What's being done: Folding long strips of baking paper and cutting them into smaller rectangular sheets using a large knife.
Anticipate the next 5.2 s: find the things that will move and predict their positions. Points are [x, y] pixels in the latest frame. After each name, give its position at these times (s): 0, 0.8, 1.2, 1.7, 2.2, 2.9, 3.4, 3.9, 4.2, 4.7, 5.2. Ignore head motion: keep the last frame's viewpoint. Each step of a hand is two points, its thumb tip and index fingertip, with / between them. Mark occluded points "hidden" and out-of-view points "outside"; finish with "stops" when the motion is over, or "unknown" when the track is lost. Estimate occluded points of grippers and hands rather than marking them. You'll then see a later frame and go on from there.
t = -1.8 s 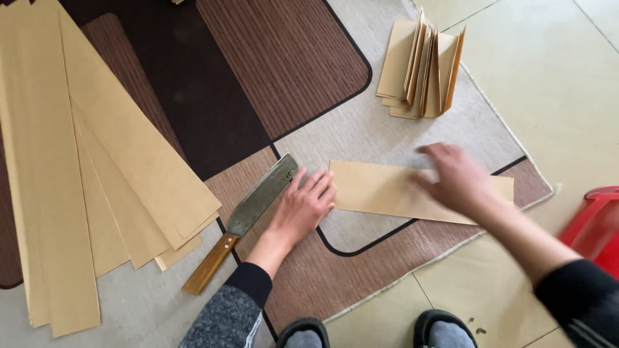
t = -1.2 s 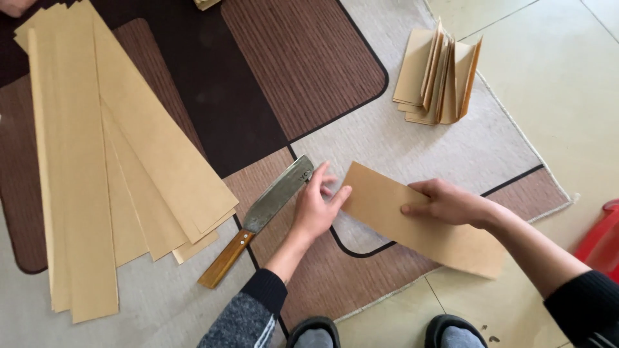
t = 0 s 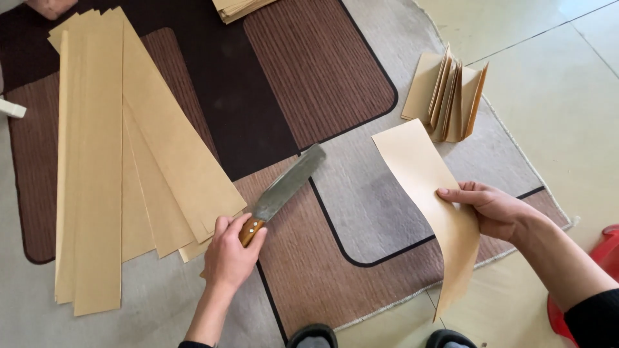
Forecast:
large knife with wooden handle: [269, 206] [303, 186] [302, 185] [324, 174] [320, 177] [317, 180] [233, 176] [239, 186] stops
tan baking paper strip: [440, 208] [448, 194] [447, 196] [403, 201] [404, 200] [405, 211] [419, 206] [423, 178] [375, 216] [330, 192] [360, 207]
left hand: [263, 232]/[249, 217] [290, 211]/[278, 190] [290, 212]/[277, 192] [318, 199]/[306, 176] [313, 203]/[301, 176] [311, 205]/[299, 178] [239, 198]/[219, 188] [283, 189]/[259, 168] [330, 176]/[335, 188] [287, 179]/[288, 167] [379, 242]/[373, 203]
right hand: [443, 194]/[438, 204] [453, 183]/[448, 192] [452, 186]/[446, 196] [409, 201]/[414, 211] [415, 200]/[421, 211] [414, 207]/[419, 218] [413, 193]/[421, 199] [415, 161]/[410, 170] [377, 196]/[379, 209] [397, 203]/[396, 212] [403, 198]/[396, 213]

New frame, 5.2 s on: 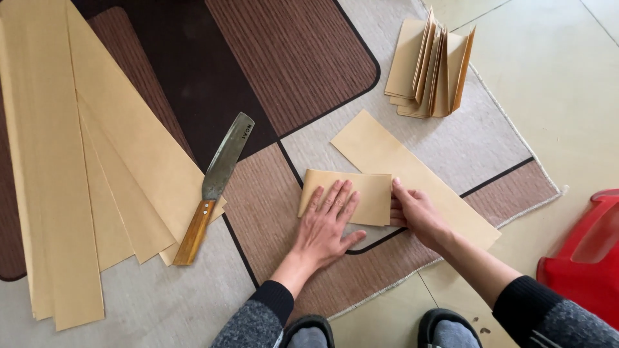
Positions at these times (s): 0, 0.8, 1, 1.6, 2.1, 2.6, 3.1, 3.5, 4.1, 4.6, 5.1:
tan baking paper strip: [346, 197] [350, 199] [350, 199] [352, 199] [354, 200] [351, 200] [351, 198] [351, 194] [346, 224] [352, 226] [378, 181]
left hand: [367, 233]/[359, 193] [317, 206]/[316, 179] [316, 206]/[316, 179] [317, 205]/[317, 178] [315, 192]/[318, 179] [311, 182]/[314, 161] [313, 207]/[317, 168] [316, 209]/[306, 164] [321, 186]/[321, 193] [302, 167]/[303, 168] [229, 212]/[206, 202]
right hand: [391, 184]/[385, 200] [383, 196]/[382, 204] [383, 196]/[382, 203] [383, 196]/[381, 202] [389, 197]/[389, 206] [388, 197]/[388, 207] [385, 196]/[385, 205] [385, 193]/[385, 201] [374, 224]/[372, 231] [368, 234]/[376, 242] [392, 192]/[393, 200]

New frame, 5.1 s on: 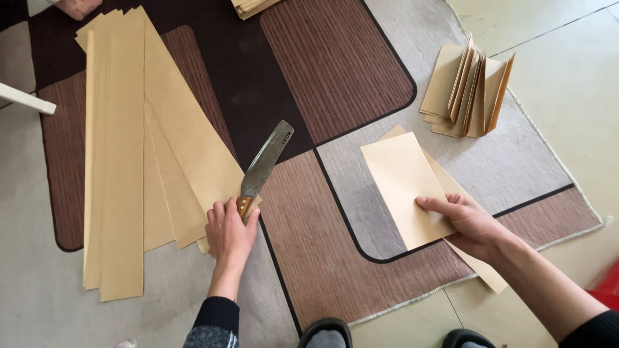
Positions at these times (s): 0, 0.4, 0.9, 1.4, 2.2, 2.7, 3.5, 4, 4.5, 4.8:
large knife with wooden handle: [251, 185] [250, 178] [311, 183] [309, 182] [323, 179] [341, 170] [325, 181] [318, 184] [325, 180] [309, 183]
tan baking paper strip: [407, 190] [425, 183] [451, 173] [449, 174] [409, 185] [399, 190] [417, 190] [412, 198] [400, 203] [393, 206]
left hand: [259, 210]/[238, 200] [259, 202]/[241, 194] [296, 207]/[287, 187] [295, 206]/[286, 187] [313, 205]/[305, 181] [329, 199]/[320, 174] [314, 210]/[304, 183] [307, 211]/[298, 183] [311, 207]/[304, 178] [296, 208]/[288, 181]
right hand: [422, 202]/[422, 210] [446, 194]/[443, 199] [468, 184]/[461, 184] [466, 185]/[462, 185] [424, 197]/[430, 208] [410, 202]/[416, 214] [431, 204]/[439, 214] [429, 207]/[434, 215] [417, 213]/[421, 221] [412, 215]/[416, 221]

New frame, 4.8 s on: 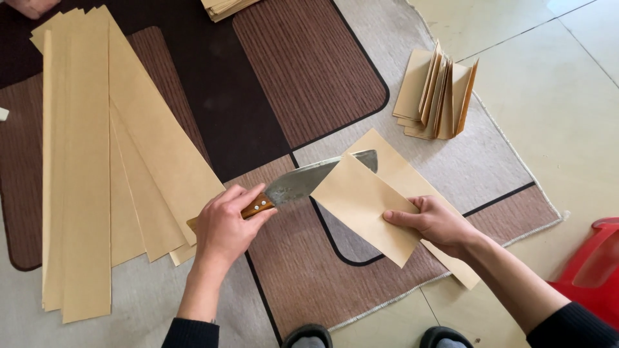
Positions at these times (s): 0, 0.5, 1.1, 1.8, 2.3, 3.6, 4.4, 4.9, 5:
large knife with wooden handle: [286, 189] [233, 192] [237, 187] [236, 197] stops
tan baking paper strip: [369, 209] [405, 179] [490, 158] stops
tan baking paper strip: [411, 189] [411, 189] [411, 189] [406, 213] [381, 230] [363, 198] stops
left hand: [274, 214]/[265, 187] [238, 213]/[218, 202] [256, 209]/[243, 190] [326, 222]/[319, 205] [316, 181]/[324, 186] [377, 235]/[365, 202] [331, 213]/[330, 186] stops
right hand: [388, 217]/[392, 223] [422, 190]/[423, 189] [491, 177]/[515, 169] [400, 209]/[404, 214] [384, 230]/[386, 235] [388, 204]/[390, 212] [396, 204]/[392, 211] stops

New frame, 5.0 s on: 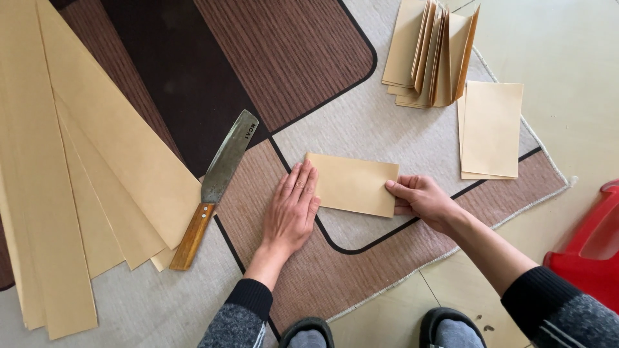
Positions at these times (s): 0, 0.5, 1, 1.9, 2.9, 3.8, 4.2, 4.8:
large knife with wooden handle: [213, 189] [213, 189] [213, 189] [213, 189] [213, 189] [213, 189] [216, 187] [252, 175]
tan baking paper strip: [351, 185] [351, 185] [351, 186] [355, 185] [351, 187] [351, 224] [380, 179] [398, 166]
left hand: [319, 197]/[316, 169] [318, 197]/[316, 169] [319, 197]/[316, 169] [309, 177]/[318, 154] [309, 203]/[320, 163] [319, 185]/[320, 193] [289, 189]/[289, 181] [261, 205]/[248, 188]
right hand: [389, 182]/[384, 189] [389, 184]/[383, 189] [387, 184]/[383, 191] [389, 183]/[387, 191] [387, 186]/[385, 193] [369, 228]/[370, 234] [378, 207]/[380, 213] [410, 175]/[409, 181]

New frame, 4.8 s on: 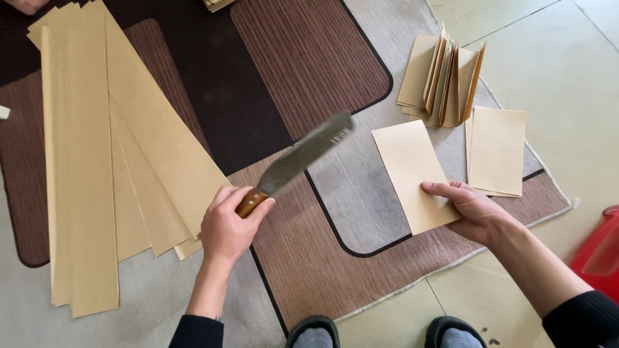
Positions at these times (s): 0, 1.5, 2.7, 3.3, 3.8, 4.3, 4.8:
large knife with wooden handle: [274, 179] [325, 177] [311, 186] [316, 185] [250, 169] [263, 186] [260, 173]
tan baking paper strip: [416, 177] [385, 191] [390, 198] [384, 202] [392, 204] [516, 141] [494, 163]
left hand: [282, 207]/[270, 190] [315, 200]/[303, 177] [298, 213]/[285, 185] [306, 210]/[293, 184] [255, 190]/[234, 179] [264, 206]/[248, 196] [265, 194]/[249, 184]
right hand: [428, 186]/[426, 192] [393, 201]/[401, 211] [402, 206]/[409, 213] [397, 211]/[402, 219] [404, 215]/[411, 222] [523, 159]/[517, 158] [490, 176]/[515, 158]

